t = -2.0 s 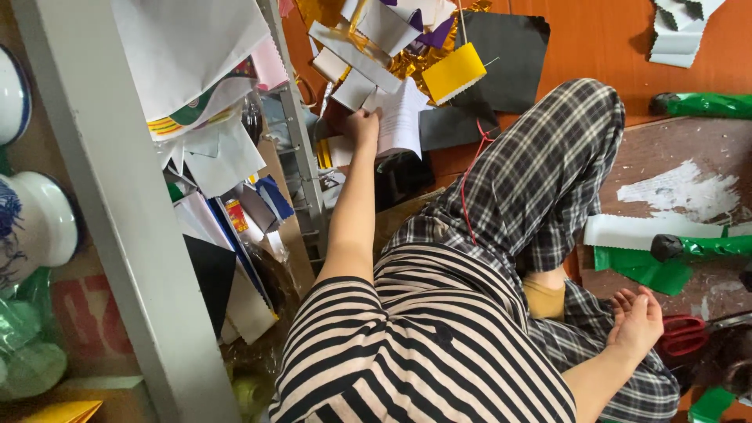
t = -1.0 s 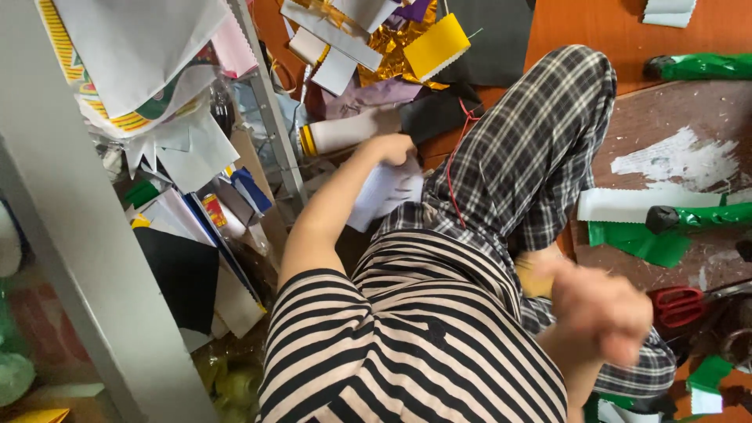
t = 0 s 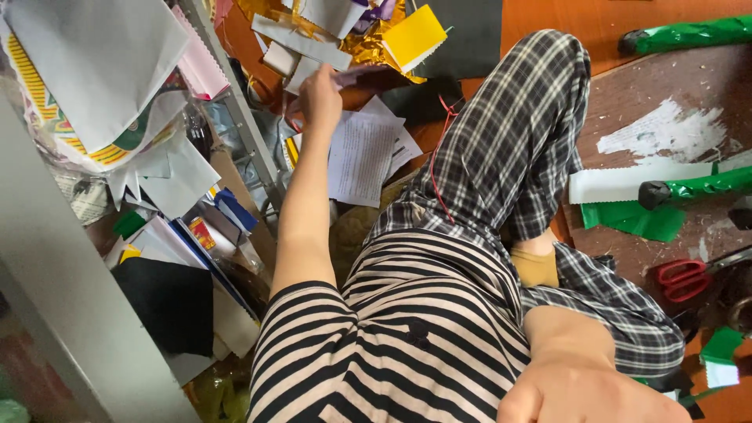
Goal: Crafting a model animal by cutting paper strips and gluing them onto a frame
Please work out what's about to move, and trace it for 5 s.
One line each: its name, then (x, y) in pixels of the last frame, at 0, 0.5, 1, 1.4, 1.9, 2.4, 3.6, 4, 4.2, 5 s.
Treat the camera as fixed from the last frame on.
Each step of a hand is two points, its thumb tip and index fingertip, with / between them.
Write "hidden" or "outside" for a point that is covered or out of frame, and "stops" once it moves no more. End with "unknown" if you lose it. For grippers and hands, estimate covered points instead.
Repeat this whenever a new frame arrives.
pink patterned paper sheet: (367, 78) (347, 33) (508, 43) (577, 143) (628, 194) (557, 208) outside outside outside outside
left hand: (330, 79)/(335, 79) outside (344, 25)/(354, 19) (448, 76)/(456, 65) (422, 73)/(431, 68) (412, 99)/(413, 104) (554, 204)/(575, 169) (619, 269)/(671, 237) (614, 273)/(664, 281) (663, 296)/(698, 306)
right hand: outside outside outside (584, 158)/(609, 142) (690, 203)/(697, 195) (673, 221)/(678, 216) (686, 260)/(702, 256) outside (661, 421)/outside outside

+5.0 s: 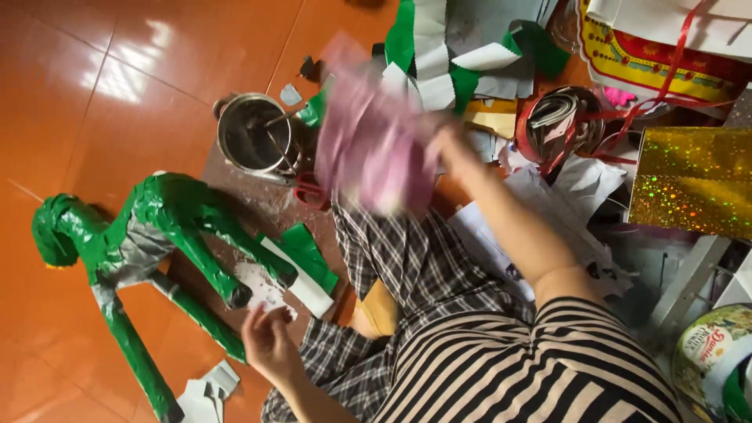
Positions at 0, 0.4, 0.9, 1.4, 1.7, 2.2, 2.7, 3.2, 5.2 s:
white sheet with two dark photos: (493, 247) (493, 247) (505, 236) (513, 205) (367, 271) outside outside outside outside
white printed sheet with black circle: hidden (556, 278) (556, 278) (556, 278) (556, 278) (556, 278) (556, 278) (431, 290) outside
left hand: (280, 315)/(264, 304) (327, 303)/(321, 289) (334, 307)/(331, 290) (343, 313)/(338, 298) (366, 301)/(322, 270) outside outside outside (275, 402)/(262, 401)
right hand: (425, 133)/(420, 125) (501, 90)/(502, 87) (491, 203)/(481, 185) (501, 150)/(498, 148) (403, 224)/(397, 226) (292, 318)/(279, 323) (388, 171)/(385, 170) (456, 197)/(459, 187) unknown

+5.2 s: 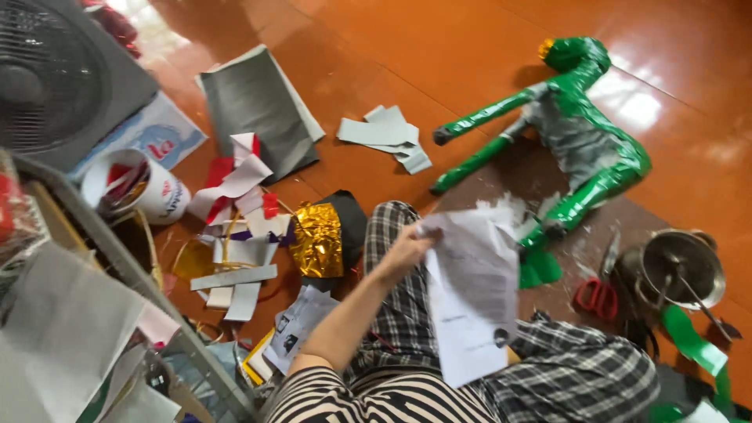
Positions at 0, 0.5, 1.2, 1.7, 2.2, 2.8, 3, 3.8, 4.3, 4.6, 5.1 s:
white printed sheet with black circle: (472, 291) (428, 320) (443, 334) (476, 350) (429, 272) (455, 352) (461, 345) (468, 321) (468, 269) (525, 251) (548, 271)
left hand: (446, 238)/(449, 228) (414, 251)/(424, 254) (430, 249)/(440, 226) (483, 289)/(476, 278) (380, 211)/(382, 205) (483, 289)/(482, 286) (475, 295)/(486, 275) (490, 267)/(497, 253) (480, 249)/(478, 215) (477, 269)/(478, 226) (461, 286)/(467, 249)

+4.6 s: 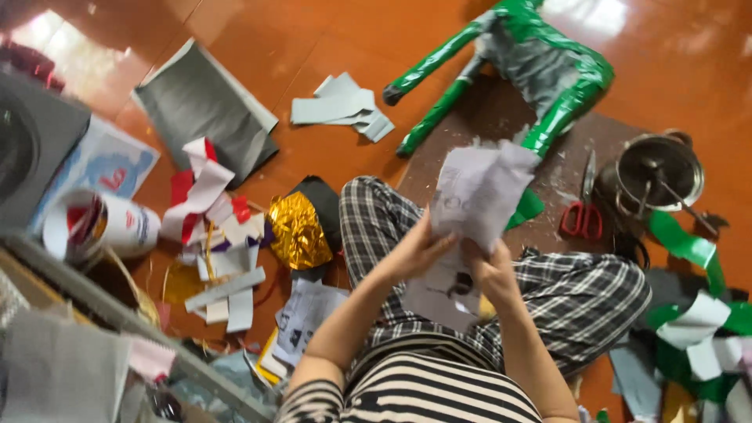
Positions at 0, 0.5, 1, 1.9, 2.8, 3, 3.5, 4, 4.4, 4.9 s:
white printed sheet with black circle: (470, 223) (463, 246) (454, 263) (460, 253) (416, 206) (406, 202) (460, 180) (495, 194) hidden hidden
green and grey model animal: (541, 59) (541, 59) (541, 59) (541, 59) (527, 52) (503, 67) (487, 112) (501, 123) (483, 118) (482, 123)
left hand: (459, 238)/(455, 193) (450, 256)/(450, 218) (450, 248)/(448, 213) (445, 261)/(455, 224) (402, 218)/(404, 203) (380, 197)/(387, 196) (462, 195)/(457, 169) (480, 196)/(495, 182) (481, 197)/(494, 187) (477, 192)/(484, 184)
right hand: (464, 247)/(463, 233) (454, 251)/(453, 239) (468, 238)/(465, 223) (470, 252)/(466, 244) (501, 144)/(520, 121) (572, 158)/(609, 146) (567, 248)/(584, 226) (560, 256)/(578, 233) (562, 258)/(577, 233) (548, 257)/(568, 233)

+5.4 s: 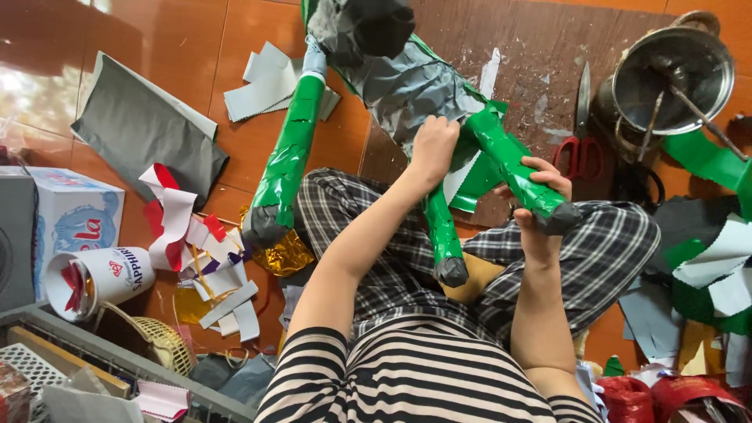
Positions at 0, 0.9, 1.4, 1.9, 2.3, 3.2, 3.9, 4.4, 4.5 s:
green and grey model animal: (405, 82) (406, 84) (440, 132) (440, 150) (446, 150) (448, 148) (380, 33) outside outside
left hand: (453, 130)/(449, 131) (362, 109)/(347, 83) (285, 113)/(270, 96) (277, 77)/(257, 65) (273, 72)/(275, 77) (257, 82)/(249, 80) (319, 121)/(310, 97) (398, 188)/(396, 187) (421, 186)/(416, 188)
right hand: (515, 213)/(535, 176) (546, 208)/(559, 170) (681, 203)/(673, 160) (681, 215)/(671, 174) (687, 219)/(680, 179) (687, 219)/(683, 180) (597, 105)/(621, 57) (422, 124)/(412, 81) (465, 135)/(461, 112)

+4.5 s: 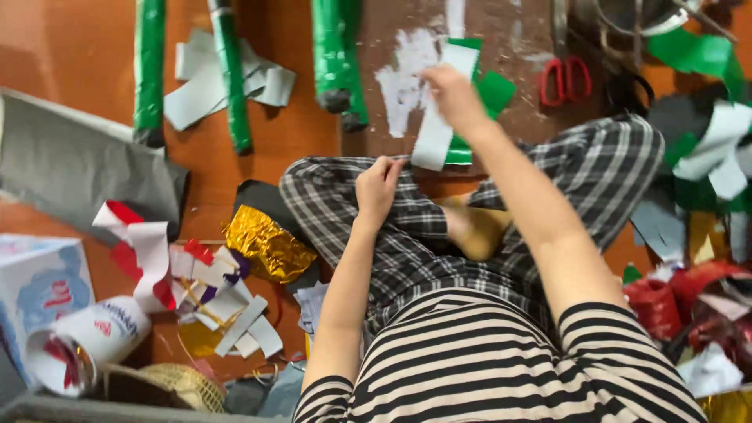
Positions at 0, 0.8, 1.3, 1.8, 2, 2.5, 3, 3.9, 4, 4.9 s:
pale grey paper strip: hidden (510, 88) (427, 122) (420, 116) (417, 119) (414, 117) (413, 118) (409, 120) (409, 121) (438, 113)
thin wooden glue stick: (638, 33) (638, 33) (668, 16) (618, 56) (556, 89) (430, 155) (460, 172) (411, 105) (421, 120) (632, 43)
left hand: (402, 166)/(397, 169) (441, 123)/(454, 129) (430, 130)/(428, 129) (421, 136)/(422, 128) (416, 136)/(413, 128) (407, 135)/(406, 134) (403, 134)/(403, 131) (404, 136)/(400, 134) (403, 137)/(399, 135) (417, 123)/(428, 112)
right hand: (433, 97)/(422, 73) (490, 130)/(492, 126) (678, 65)/(672, 59) (641, 117)/(629, 93) (519, 145)/(513, 131) (465, 194)/(455, 179) (492, 213)/(478, 193) (440, 147)/(426, 129) (453, 154)/(439, 136) (475, 119)/(479, 121)

